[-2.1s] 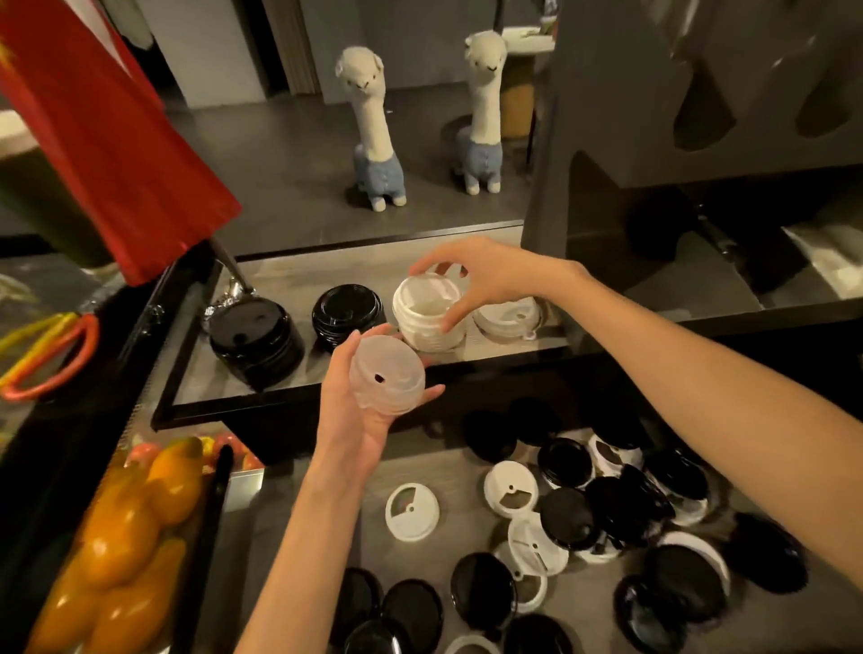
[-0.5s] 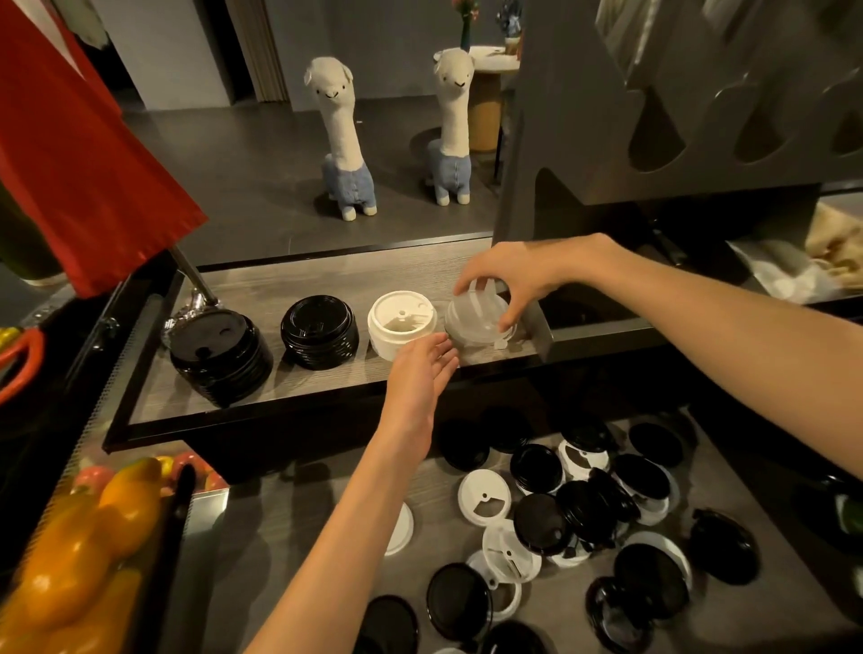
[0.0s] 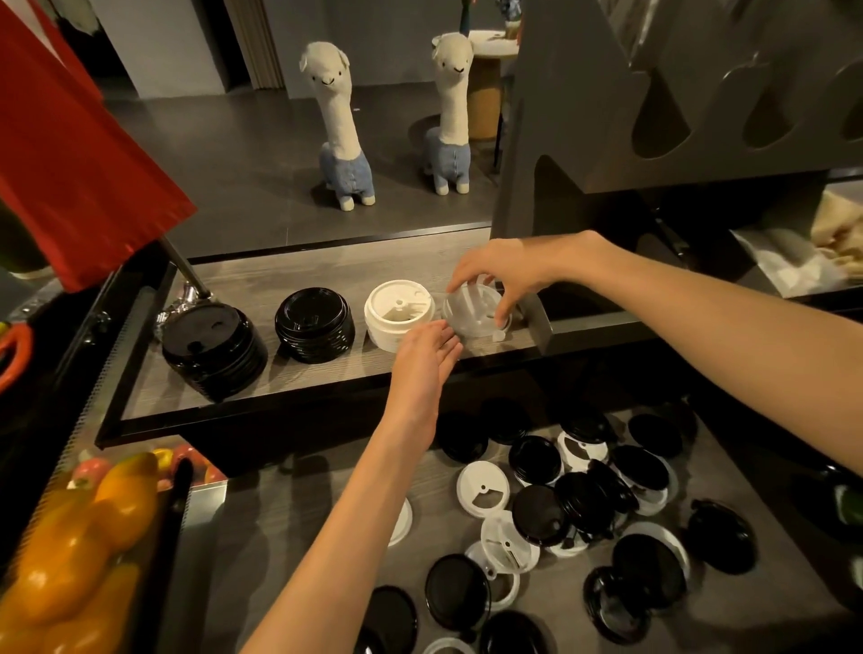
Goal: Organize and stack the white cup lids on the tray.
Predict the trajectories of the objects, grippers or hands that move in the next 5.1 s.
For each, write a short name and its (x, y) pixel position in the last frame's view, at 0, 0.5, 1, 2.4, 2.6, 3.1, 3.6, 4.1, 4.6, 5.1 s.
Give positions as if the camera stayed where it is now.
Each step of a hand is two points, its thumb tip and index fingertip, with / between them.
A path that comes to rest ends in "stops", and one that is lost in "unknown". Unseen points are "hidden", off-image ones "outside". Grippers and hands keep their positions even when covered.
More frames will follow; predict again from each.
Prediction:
black cup lid: (462, 437) (462, 437) (462, 437) (458, 467) (460, 468) (457, 498) (461, 538) (462, 542) (416, 460) (306, 294)
black cup lid: (503, 421) (503, 421) (503, 421) (515, 475) (525, 479) (504, 485) (472, 534) (466, 535) (420, 449) (307, 285)
left hand: (441, 327)/(444, 320) (453, 474)/(462, 467) (438, 500)/(451, 456) (468, 491)/(447, 440) (469, 487)/(451, 444) (436, 474)/(465, 464) (433, 498)/(479, 506) (432, 486)/(488, 500) (418, 458)/(429, 441) (290, 279)/(269, 272)
right hand: (494, 325)/(449, 287) (530, 463)/(524, 443) (498, 475)/(500, 437) (506, 492)/(522, 453) (515, 497)/(533, 457) (504, 512)/(513, 448) (483, 570)/(471, 472) (491, 567)/(462, 473) (424, 489)/(416, 405) (323, 268)/(335, 263)

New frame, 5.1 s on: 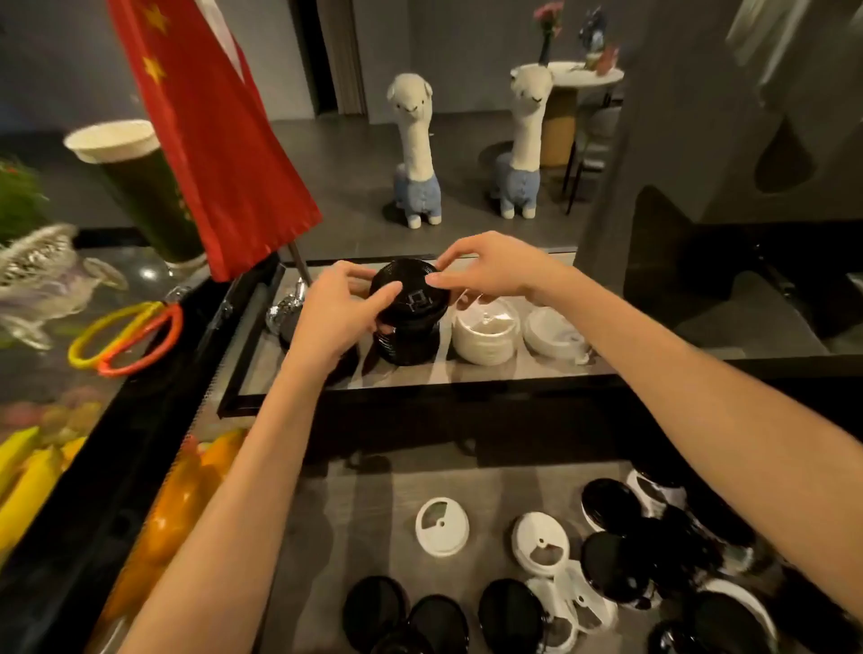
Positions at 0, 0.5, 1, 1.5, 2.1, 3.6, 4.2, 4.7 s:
black cup lid: (409, 290) (402, 311) stops
white cup lid: (441, 526) (441, 526) (441, 526) (443, 524) (445, 537) (487, 500) (488, 481) (500, 391)
white cup lid: (539, 542) (539, 542) (539, 542) (536, 540) (529, 527) (490, 494) (491, 475) (503, 383)
left hand: (398, 283)/(377, 275) (393, 299)/(378, 301) (381, 276)/(376, 261) (435, 548)/(436, 500) (457, 570)/(435, 511) (460, 475)/(492, 457) (464, 451)/(493, 433) (441, 372)/(494, 386)
right hand: (427, 276)/(435, 272) (416, 297)/(430, 297) (415, 290)/(431, 289) (539, 555)/(532, 509) (521, 560)/(520, 495) (477, 528)/(496, 450) (489, 507)/(488, 429) (506, 424)/(501, 335)

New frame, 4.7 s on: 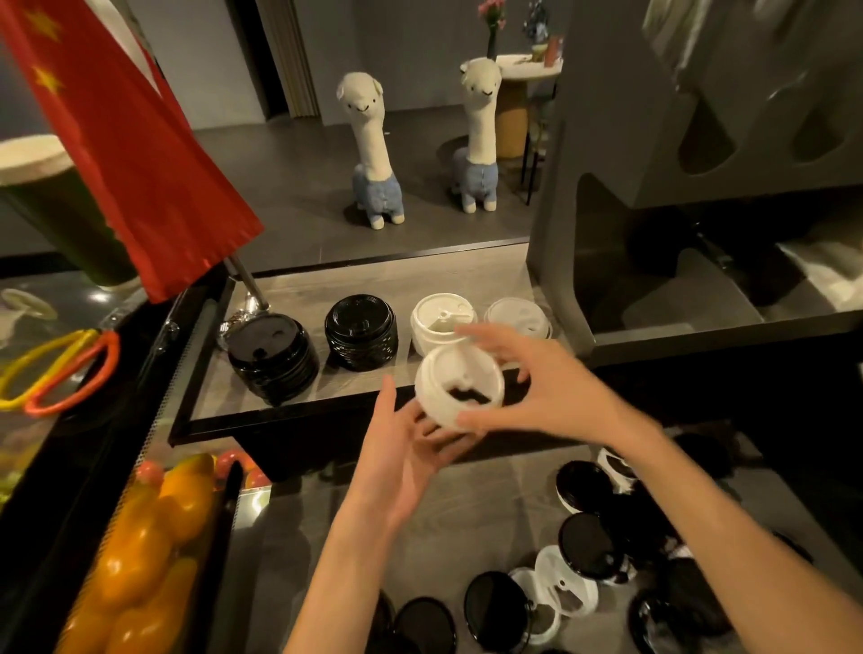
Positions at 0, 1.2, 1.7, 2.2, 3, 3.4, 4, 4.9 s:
white cup lid: (461, 382) (439, 307) stops
white cup lid: (566, 580) (566, 580) (566, 580) (563, 563) (557, 535) (545, 524) (525, 523) (500, 507)
white cup lid: (538, 608) (538, 608) (538, 608) (538, 608) (508, 543) (523, 563) (521, 533) (499, 515)
flat black cup lid: (498, 611) (498, 611) (498, 611) (501, 609) (432, 548) stops
left hand: (399, 376)/(455, 384) (418, 335)/(423, 319) (453, 442)/(461, 435) (506, 644)/(504, 573) (479, 505)/(512, 509) (505, 505)/(544, 515) (482, 483)/(525, 472) (460, 473)/(500, 455)
right hand: (465, 423)/(454, 334) (440, 335)/(438, 282) (511, 390)/(506, 370) (560, 635)/(515, 554) (527, 583)/(511, 492) (541, 522)/(538, 482) (520, 568)/(525, 476) (483, 558)/(496, 467)

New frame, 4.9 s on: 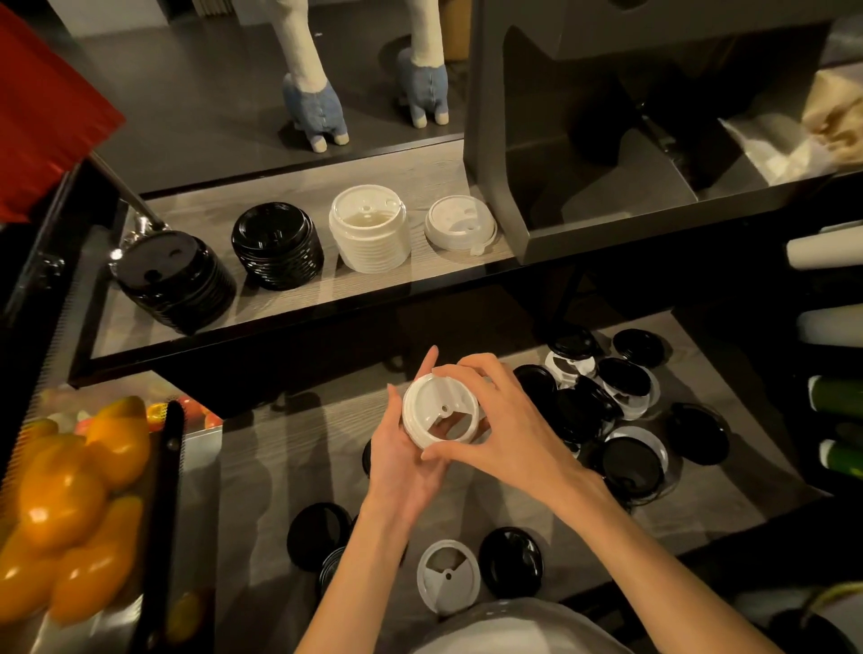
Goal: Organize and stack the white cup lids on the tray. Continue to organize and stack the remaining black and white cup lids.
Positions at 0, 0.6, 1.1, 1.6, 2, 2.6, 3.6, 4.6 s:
white cup lid: (441, 410) (394, 329) (362, 190) (361, 200) stops
white cup lid: (438, 417) (388, 337) (359, 201) hidden hidden hidden hidden hidden
flat black cup lid: (367, 458) (367, 458) (367, 458) (367, 458) (367, 458) (395, 459) (405, 446) (326, 407)
glossy black cup lid: (510, 561) (510, 561) (510, 561) (510, 561) (510, 561) (510, 561) (490, 495) (320, 367)
left hand: (400, 383)/(441, 362) (320, 285)/(409, 285) (305, 239)/(319, 229) (316, 235)/(329, 220) (338, 234)/(338, 200) (399, 487)/(388, 436) (416, 463)/(396, 432) (283, 352)/(339, 338)
right hand: (422, 457)/(434, 372) (406, 366)/(397, 281) (361, 216)/(365, 160) (366, 228)/(365, 174) (362, 229)/(363, 142) (510, 567)/(495, 522) (490, 525)/(485, 462) (334, 400)/(325, 314)

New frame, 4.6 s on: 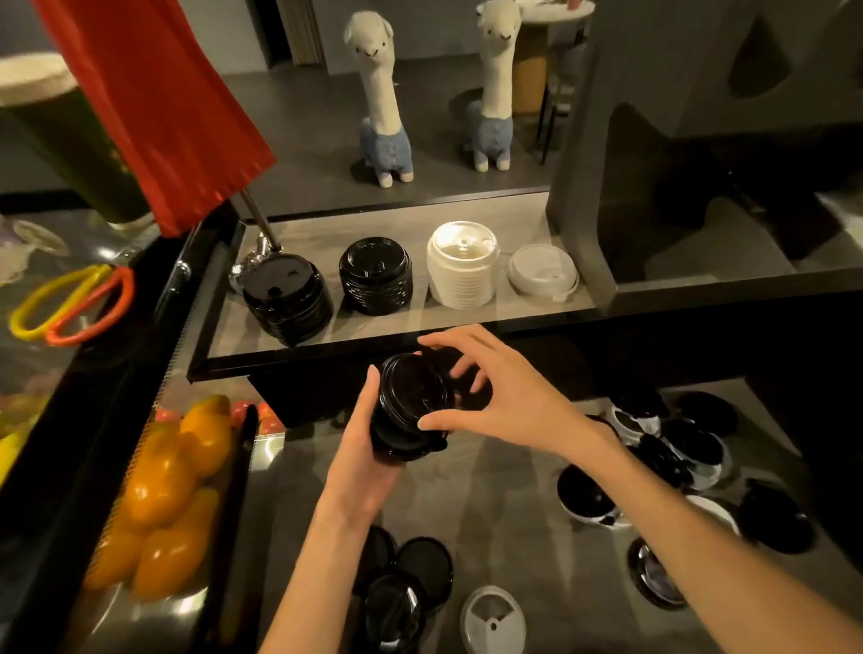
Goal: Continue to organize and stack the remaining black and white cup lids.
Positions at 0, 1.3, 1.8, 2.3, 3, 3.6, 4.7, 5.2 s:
flat black cup lid: (403, 429) (359, 342) (299, 331) (271, 258) (271, 277) stops
glossy black cup lid: (414, 391) (366, 260) (350, 273) stops
flat black cup lid: (376, 556) (376, 556) (376, 556) (376, 556) (376, 556) (363, 547) (382, 491) (365, 488)
flat black cup lid: (423, 569) (423, 569) (423, 569) (423, 569) (423, 569) (423, 569) (483, 457) (404, 494)
left hand: (376, 372)/(424, 365) (331, 298)/(370, 298) (243, 285)/(314, 272) (171, 319)/(228, 317) (207, 310)/(237, 295) (348, 558)/(361, 516) (395, 531)/(368, 473) (344, 472)/(382, 464)
right hand: (423, 424)/(420, 342) (351, 288)/(367, 238) (319, 348)/(266, 291) (267, 274)/(270, 224) (260, 299)/(266, 249) (421, 552)/(405, 521) (482, 492)/(473, 428) (419, 529)/(384, 448)

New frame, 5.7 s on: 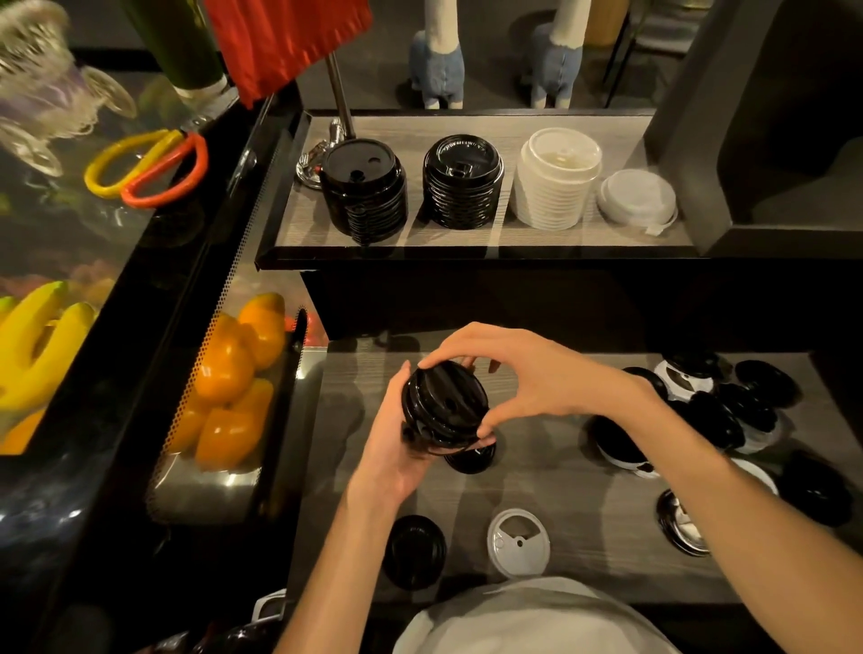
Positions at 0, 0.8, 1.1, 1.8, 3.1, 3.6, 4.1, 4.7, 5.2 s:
flat black cup lid: (437, 413) (442, 372) (454, 271) (354, 129) hidden hidden hidden hidden hidden
flat black cup lid: (446, 402) (450, 363) (459, 268) (366, 130) (359, 155) stops
glossy black cup lid: (471, 456) (471, 456) (471, 456) (471, 456) (471, 456) (465, 453) (489, 458) (482, 414) (465, 423)
black cup lid: (414, 552) (414, 552) (414, 552) (414, 552) (414, 552) (420, 531) (424, 480) (445, 432) (459, 433)
left hand: (410, 367)/(451, 366) (399, 312)/(462, 325) (433, 238)/(454, 249) (284, 179)/(299, 163) (414, 456)/(416, 444) (414, 532)/(405, 498) (433, 514)/(419, 455) (451, 461)/(445, 428) (426, 421)/(452, 418)
right hand: (477, 431)/(427, 361) (471, 399)/(429, 318) (479, 306)/(434, 214) (366, 164)/(332, 92) (451, 402)/(438, 390) (475, 481)/(451, 422) (510, 479)/(477, 430) (488, 445)/(480, 380) (477, 447)/(455, 384)

